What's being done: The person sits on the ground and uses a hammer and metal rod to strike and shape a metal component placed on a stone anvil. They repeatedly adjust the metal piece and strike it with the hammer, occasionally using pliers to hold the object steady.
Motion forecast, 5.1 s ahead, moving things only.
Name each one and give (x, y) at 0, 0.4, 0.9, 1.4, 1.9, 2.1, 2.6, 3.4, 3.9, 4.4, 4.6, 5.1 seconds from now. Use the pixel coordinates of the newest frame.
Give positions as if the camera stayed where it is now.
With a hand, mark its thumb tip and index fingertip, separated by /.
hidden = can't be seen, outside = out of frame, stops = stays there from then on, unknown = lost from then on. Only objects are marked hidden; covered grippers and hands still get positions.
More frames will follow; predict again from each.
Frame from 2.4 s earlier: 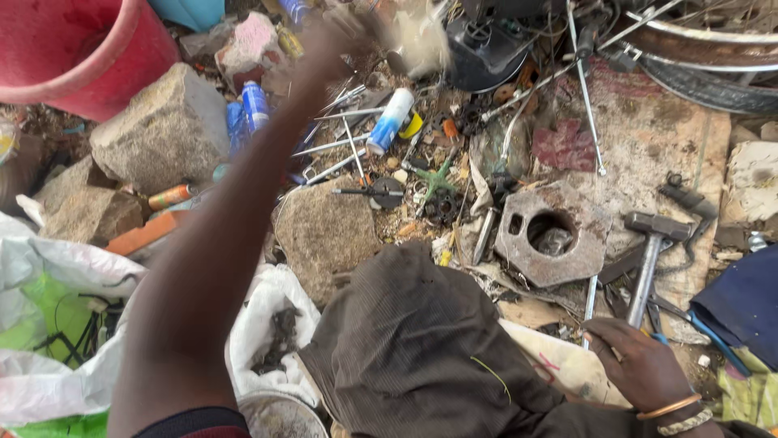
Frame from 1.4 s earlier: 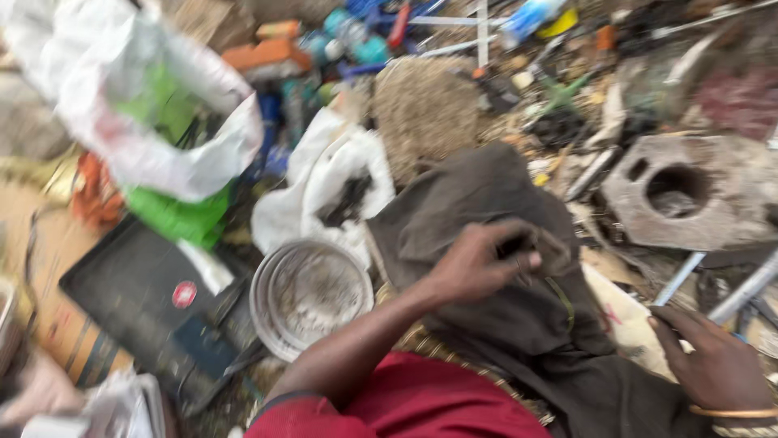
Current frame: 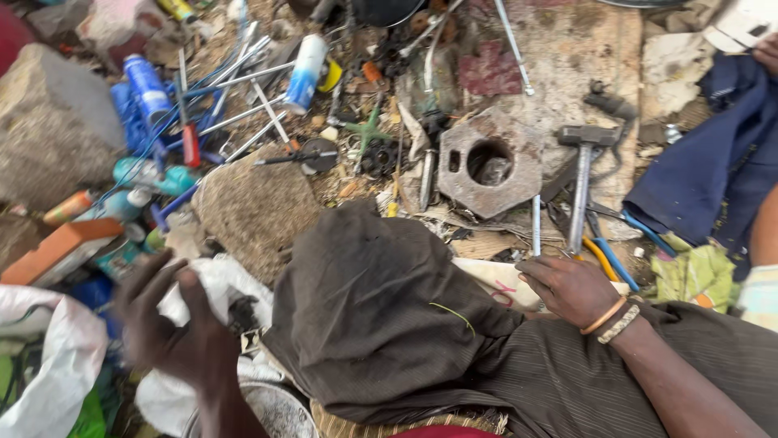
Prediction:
long metal rod with bent end: (508, 34) (508, 34) (508, 34) (508, 34) (508, 34) outside (439, 81) (584, 242) (606, 214) (595, 213) (594, 215) (603, 223)
left hand: (201, 286)/(190, 282) (257, 277)/(244, 261) (286, 248)/(264, 231) (371, 224)/(347, 223) (385, 100)/(379, 87) (389, 94)/(386, 84) (565, 238)/(590, 218) (574, 251)/(582, 236) (587, 228)/(570, 217) (595, 236)/(586, 216) (600, 234)/(598, 212) (600, 237)/(594, 213)
right hand: (529, 282)/(521, 266) (525, 275)/(521, 260) (527, 278)/(521, 261) (520, 268)/(517, 254) (493, 64)/(515, 35) (509, 67)/(519, 84) (634, 266)/(638, 242) (593, 231)/(598, 248) (605, 213)/(588, 227) (637, 205)/(616, 236) stops

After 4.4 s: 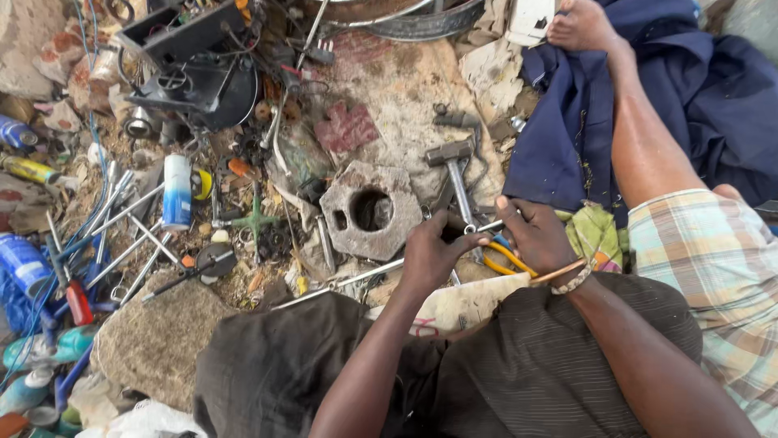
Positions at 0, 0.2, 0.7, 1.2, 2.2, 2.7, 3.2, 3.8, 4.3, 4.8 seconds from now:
long metal rod with bent end: (391, 265) (388, 269) (394, 276) (405, 280) (399, 278) (380, 284) (377, 314) (420, 240) (462, 196) (417, 237)
left hand: (481, 241)/(469, 225) (482, 239)/(474, 219) (483, 242)/(471, 222) (485, 243)/(473, 226) (411, 245)/(411, 232) outside (461, 274)/(455, 243) (393, 245)/(388, 234) (394, 245)/(383, 216) (402, 237)/(404, 221)
right hand: (500, 202)/(501, 232) (499, 201)/(501, 232) (497, 205)/(501, 232) (497, 206)/(503, 232) (497, 207)/(502, 230) (540, 198)/(535, 202) (523, 222)/(513, 227) (609, 178)/(586, 193) (663, 169)/(635, 183) (667, 162)/(638, 166)

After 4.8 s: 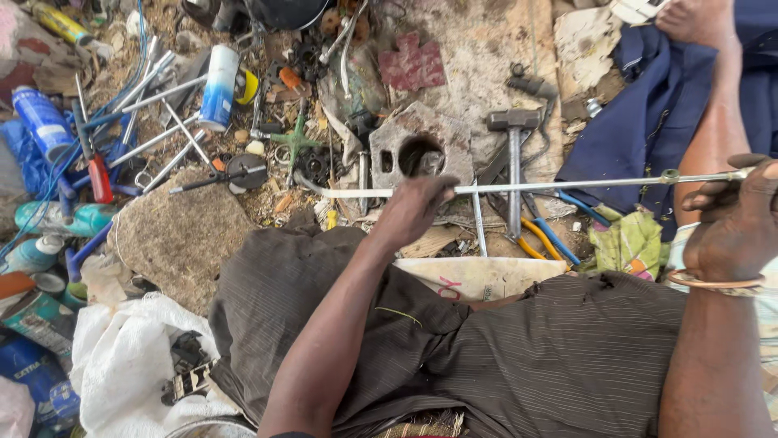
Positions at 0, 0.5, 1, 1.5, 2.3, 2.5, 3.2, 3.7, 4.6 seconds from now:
long metal rod with bent end: (523, 187) (519, 206) (508, 212) (505, 207) (377, 124) (407, 136) (411, 106) (491, 109) (482, 134)
yellow-handled pliers: (530, 238) (530, 238) (530, 238) (530, 238) (530, 238) (518, 224) (589, 227) (583, 167) (526, 210)
left hand: (452, 194)/(456, 177) (472, 221)/(477, 218) (468, 223)/(471, 219) (462, 219)/(466, 211) (365, 148)/(361, 135) (391, 150)/(388, 139) (379, 143)/(379, 125) (410, 153)/(415, 125) (425, 169)/(447, 131)
right hand: (769, 181)/(728, 179) (591, 177)/(587, 173) (580, 184)/(577, 180) (576, 184)/(575, 181) (522, 182)/(527, 179) (512, 249)/(523, 236) (533, 225)/(538, 219) (574, 193)/(567, 146) (521, 186)/(510, 185)

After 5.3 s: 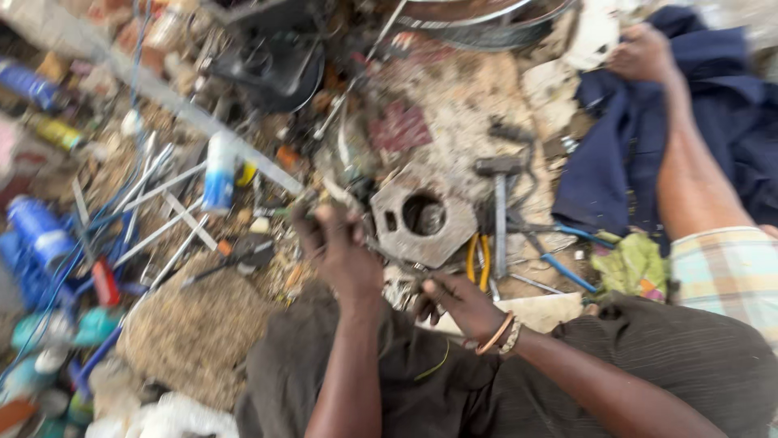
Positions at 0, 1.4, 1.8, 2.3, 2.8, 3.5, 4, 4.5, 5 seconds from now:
long metal rod with bent end: (261, 164) (250, 127) (235, 100) (61, 418) outside outside outside (245, 420) (351, 327)
left hand: (327, 211)/(314, 201) (345, 221)/(369, 232) (350, 237)/(374, 244) (151, 425)/(207, 416) outside outside outside outside (304, 364)/(285, 349)
right hand: (427, 284)/(415, 293) (424, 267)/(421, 269) (431, 275)/(427, 291) (472, 310)/(447, 303) (361, 395)/(357, 399) outside outside (333, 433)/(298, 364) (427, 268)/(418, 264)

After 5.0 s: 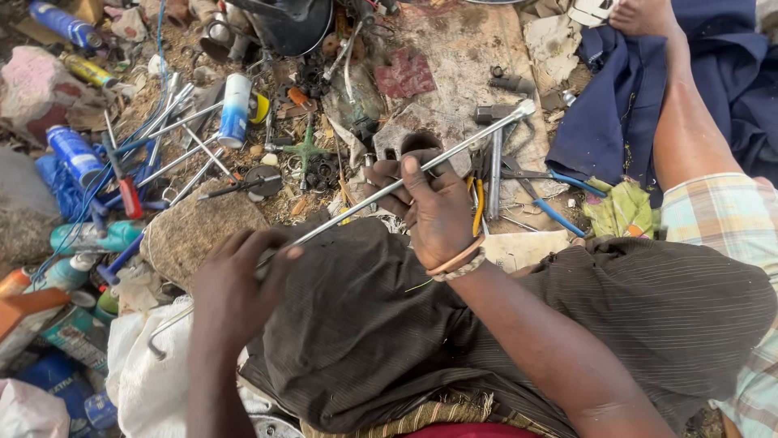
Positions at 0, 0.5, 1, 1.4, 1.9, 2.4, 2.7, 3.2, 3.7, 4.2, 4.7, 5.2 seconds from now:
long metal rod with bent end: (340, 218) (315, 150) (316, 156) (322, 151) (317, 147) (316, 147) (316, 147) (316, 148) (318, 149) (315, 148) (310, 156) (319, 157)
steel hammer: (496, 146) (496, 146) (505, 146) (527, 102) (517, 86) (513, 86) (477, 127) (485, 129) (485, 137) (499, 129) (531, 122) (605, 98)
left hand: (297, 251)/(281, 243) (363, 139)/(349, 152) (366, 143)/(353, 153) (372, 140)/(355, 155) (370, 137)/(356, 148) (370, 137)/(356, 149) (371, 137)/(357, 148) (370, 140)/(356, 151) (370, 139)/(360, 148) (369, 139)/(358, 148) (377, 156)/(364, 167) (384, 160)/(368, 167)
right hand: (412, 159)/(404, 160) (476, 159)/(484, 161) (494, 176)/(511, 163) (515, 142)/(523, 144) (506, 131)/(526, 118) (499, 129)/(517, 119) (483, 148)/(496, 126) (495, 149)/(509, 141) (498, 156)/(511, 156) (503, 150)/(516, 155) (519, 156)/(537, 133) (540, 157)/(556, 151)

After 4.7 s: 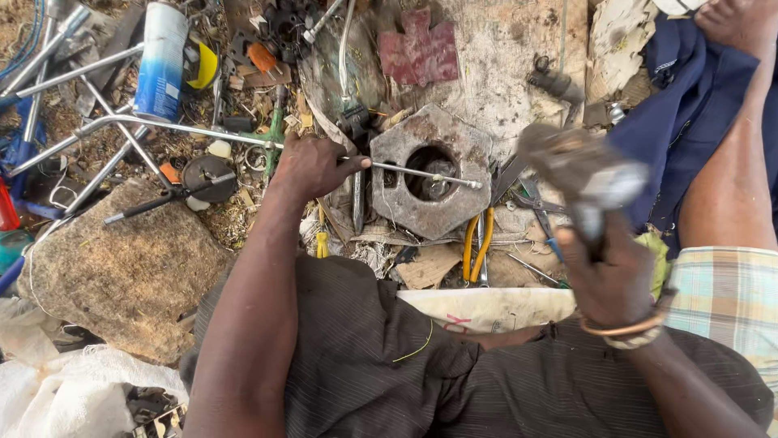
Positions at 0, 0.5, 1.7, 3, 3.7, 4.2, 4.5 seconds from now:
long metal rod with bent end: (277, 146) (290, 147) (291, 150) (296, 146) (297, 154) stops
steel hammer: (583, 185) (699, 196) (526, 200) (574, 206) (530, 196) (553, 204) (528, 203)
left hand: (368, 160)/(348, 163) (377, 165)/(353, 163) (381, 169)/(349, 164) (380, 166)/(359, 162) (379, 170)/(372, 166) stops
right hand: (559, 228)/(587, 199) (587, 241)/(606, 233) (540, 242)/(560, 237) (568, 244)/(583, 241) (532, 238)/(550, 232) (543, 246)/(558, 241) (532, 244)/(552, 242)

